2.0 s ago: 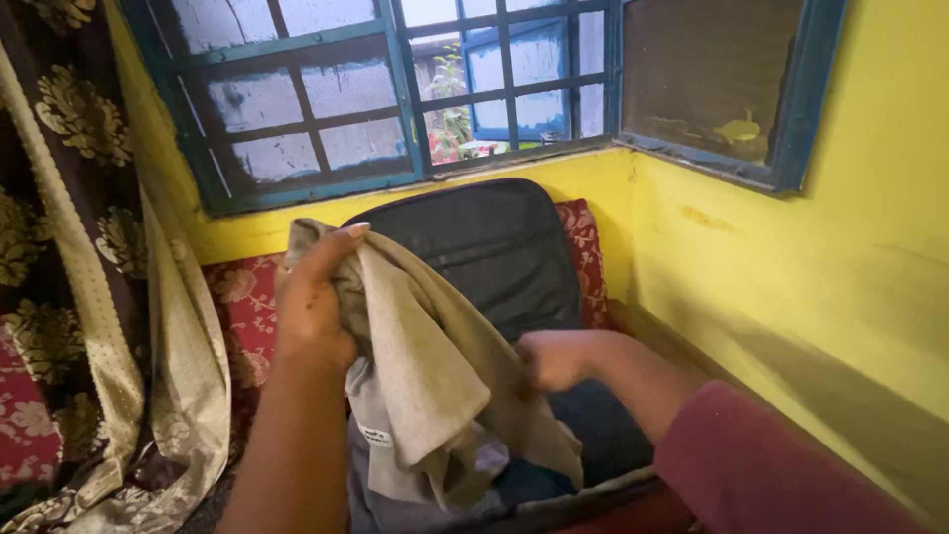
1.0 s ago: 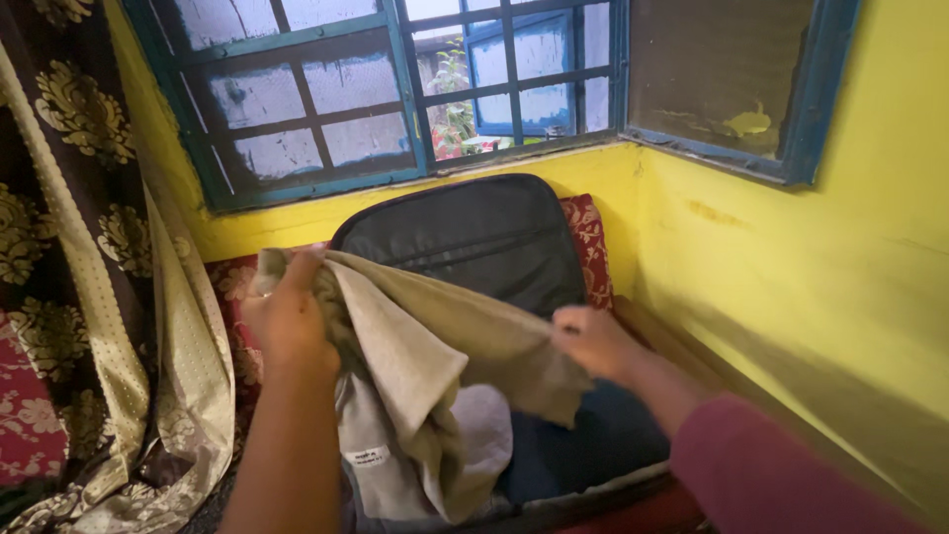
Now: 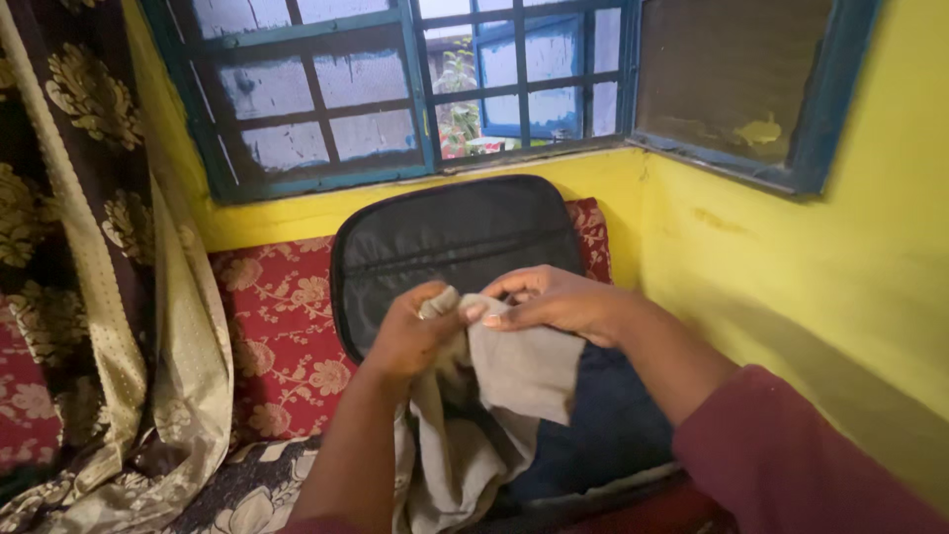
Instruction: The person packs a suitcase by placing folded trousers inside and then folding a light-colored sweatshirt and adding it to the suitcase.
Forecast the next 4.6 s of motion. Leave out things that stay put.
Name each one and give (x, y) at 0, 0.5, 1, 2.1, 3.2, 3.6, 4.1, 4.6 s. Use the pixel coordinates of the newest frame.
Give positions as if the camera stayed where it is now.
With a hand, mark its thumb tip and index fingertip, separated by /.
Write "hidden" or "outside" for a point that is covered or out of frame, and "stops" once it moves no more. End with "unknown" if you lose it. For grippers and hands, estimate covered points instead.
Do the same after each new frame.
light beige sweatshirt: (474, 386) (470, 395) (466, 397) (459, 420) (475, 369) (495, 328) (490, 308) (527, 297)
left hand: (476, 316)/(473, 318) (473, 316)/(469, 321) (469, 316)/(461, 319) (381, 374)/(362, 394) (382, 243)/(379, 239) (441, 205)/(444, 179) (435, 170)/(449, 149) (497, 307)/(489, 271)
right hand: (494, 322)/(478, 313) (498, 323)/(494, 320) (504, 329)/(499, 316) (602, 324)/(587, 310) (574, 267)/(558, 245) (489, 210)/(485, 191) (497, 195)/(495, 166) (554, 151)/(526, 111)

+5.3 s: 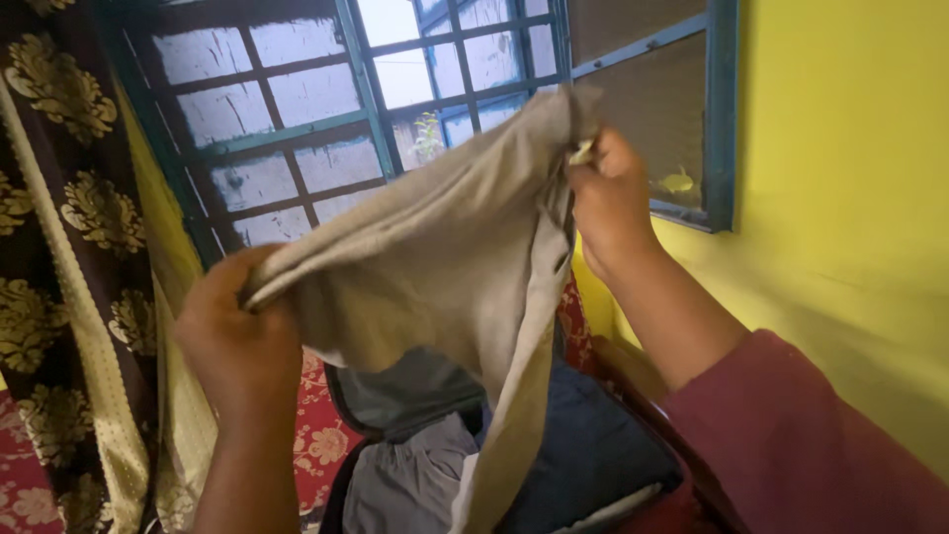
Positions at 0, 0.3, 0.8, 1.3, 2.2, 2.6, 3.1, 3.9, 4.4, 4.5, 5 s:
light beige sweatshirt: (452, 267) (409, 269) (346, 276) (470, 333) (447, 429) (436, 412) (424, 426) (446, 426) (445, 427) (449, 434) (483, 464)
left hand: (277, 280)/(278, 254) (179, 293)/(163, 278) (96, 317)/(38, 320) (294, 323)/(316, 323) (312, 320)/(354, 306) (323, 327)/(391, 321) (342, 346)/(368, 323) (312, 341)/(345, 323) (325, 364)/(342, 333) (330, 350)/(347, 326) (379, 343)/(402, 321)
right hand: (562, 175)/(552, 140) (506, 126)/(489, 89) (481, 90)/(438, 38) (429, 122)/(408, 79) (458, 293)/(432, 296) (445, 343)/(448, 331) (462, 338)/(485, 335) (465, 332)/(472, 332) (461, 332)/(444, 310) (457, 339)/(454, 324) (419, 353)/(421, 345)

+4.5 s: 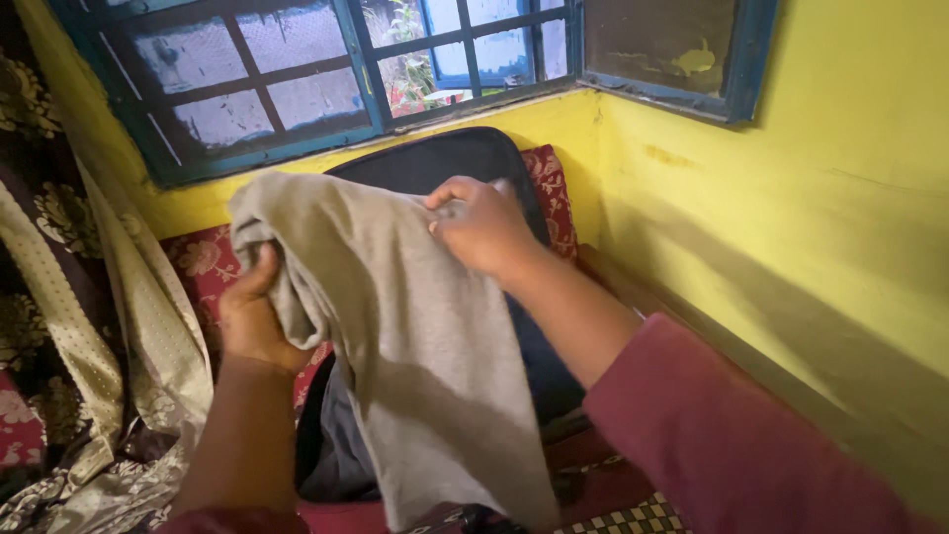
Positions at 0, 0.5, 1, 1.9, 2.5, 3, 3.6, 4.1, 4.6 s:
light beige sweatshirt: (415, 334) (453, 363) (443, 348) (428, 337) (402, 313) (449, 290) (416, 288) (402, 297) (417, 306)
left hand: (266, 245)/(285, 217) (326, 235)/(353, 210) (330, 231)/(371, 220) (299, 217)/(334, 189) (273, 202)/(309, 181) (366, 265)/(370, 237) (252, 192)/(304, 176) (247, 192)/(289, 188) (274, 180)/(183, 139)
right hand: (420, 229)/(416, 212) (373, 245)/(374, 235) (329, 247)/(333, 241) (382, 239)/(357, 186) (441, 250)/(439, 214) (454, 209)/(465, 156) (474, 94)/(448, 105) (418, 252)/(400, 217) (417, 204)/(414, 204)

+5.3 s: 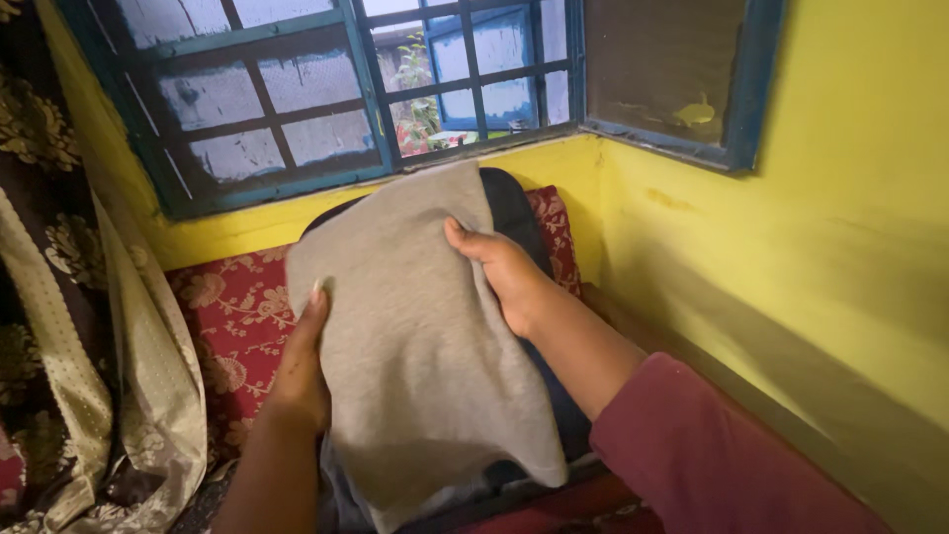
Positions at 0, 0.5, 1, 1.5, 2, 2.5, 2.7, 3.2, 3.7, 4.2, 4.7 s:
light beige sweatshirt: (423, 334) (395, 343) (430, 359) (426, 342) (435, 361) (411, 312) (384, 321) (344, 358) (427, 363) (434, 383) (427, 400)
left hand: (318, 294)/(333, 285) (309, 268)/(315, 246) (346, 255)/(362, 235) (317, 254)/(337, 238) (327, 296)/(367, 315) (340, 322)/(404, 345) (283, 345)/(345, 304) (292, 364)/(318, 334) (352, 366)/(389, 340) (377, 372)/(404, 355) (372, 388)/(395, 389)
right hand: (447, 223)/(424, 242) (471, 226)/(482, 173) (388, 273)/(395, 206) (460, 279)/(447, 292) (452, 286)/(439, 291) (414, 294)/(410, 278) (376, 319)/(372, 300) (420, 331)/(424, 329) (331, 359)/(342, 304) (460, 317)/(452, 338) (463, 370)/(446, 379)

